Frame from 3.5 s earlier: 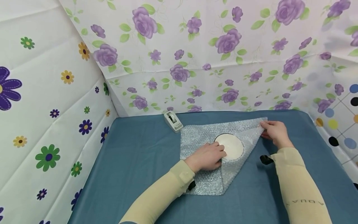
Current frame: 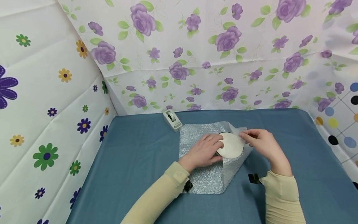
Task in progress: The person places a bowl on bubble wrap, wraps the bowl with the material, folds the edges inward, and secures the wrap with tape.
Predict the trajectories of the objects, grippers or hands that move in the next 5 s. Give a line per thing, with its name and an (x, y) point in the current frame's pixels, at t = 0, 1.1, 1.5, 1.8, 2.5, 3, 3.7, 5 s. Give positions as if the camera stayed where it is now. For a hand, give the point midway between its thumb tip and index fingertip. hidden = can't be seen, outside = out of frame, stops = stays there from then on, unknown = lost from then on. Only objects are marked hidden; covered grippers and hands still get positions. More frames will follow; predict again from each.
right hand: (236, 134) (230, 142) (229, 145) (228, 147) (226, 149) (224, 151) (226, 150) (224, 159)

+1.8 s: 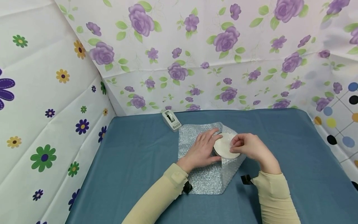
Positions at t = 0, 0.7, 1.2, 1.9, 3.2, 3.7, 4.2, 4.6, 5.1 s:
left hand: (218, 146) (218, 151) (217, 154) (217, 155) (217, 155) (215, 150) (178, 135) (180, 133) (183, 133)
right hand: (227, 147) (225, 149) (224, 151) (225, 150) (223, 159) stops

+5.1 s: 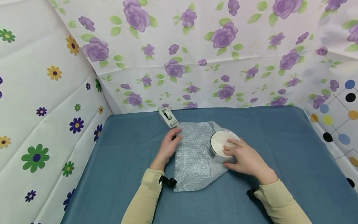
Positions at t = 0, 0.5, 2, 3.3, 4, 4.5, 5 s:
clear bubble wrap sheet: (205, 155) (205, 154) (209, 158) (212, 159) stops
left hand: (180, 132) (182, 131) (206, 140) (217, 150) unknown
right hand: (220, 157) (220, 157) (220, 158) (219, 157) (221, 158) (224, 158) (228, 153)

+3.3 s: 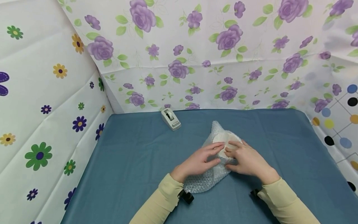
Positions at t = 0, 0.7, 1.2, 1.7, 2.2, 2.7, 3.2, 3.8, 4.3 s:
right hand: (221, 159) (223, 160) (226, 159) (230, 154) (224, 151) (221, 153) stops

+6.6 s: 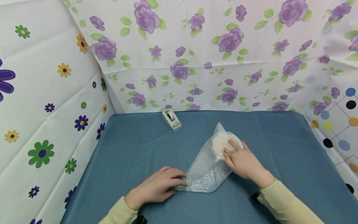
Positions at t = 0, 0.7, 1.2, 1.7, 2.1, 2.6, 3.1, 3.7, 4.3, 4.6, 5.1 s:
clear bubble wrap sheet: (213, 162) (213, 162) (213, 162) (215, 160) (218, 155) (223, 149) (224, 148) (227, 148) stops
left hand: (179, 187) (178, 190) (180, 189) (187, 175) (194, 162) (201, 147) (208, 144) (215, 140) (220, 139) stops

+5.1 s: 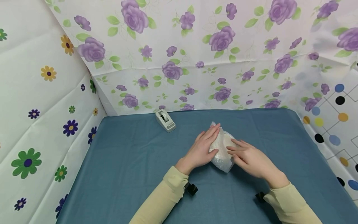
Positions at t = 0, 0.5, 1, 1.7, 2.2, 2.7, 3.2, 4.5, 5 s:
left hand: (216, 138) (217, 138) (218, 139) (217, 138) (215, 137) (208, 135) (181, 130) (162, 125) (165, 123)
right hand: (225, 153) (229, 150) (229, 141) (223, 144) (221, 145) (220, 145) stops

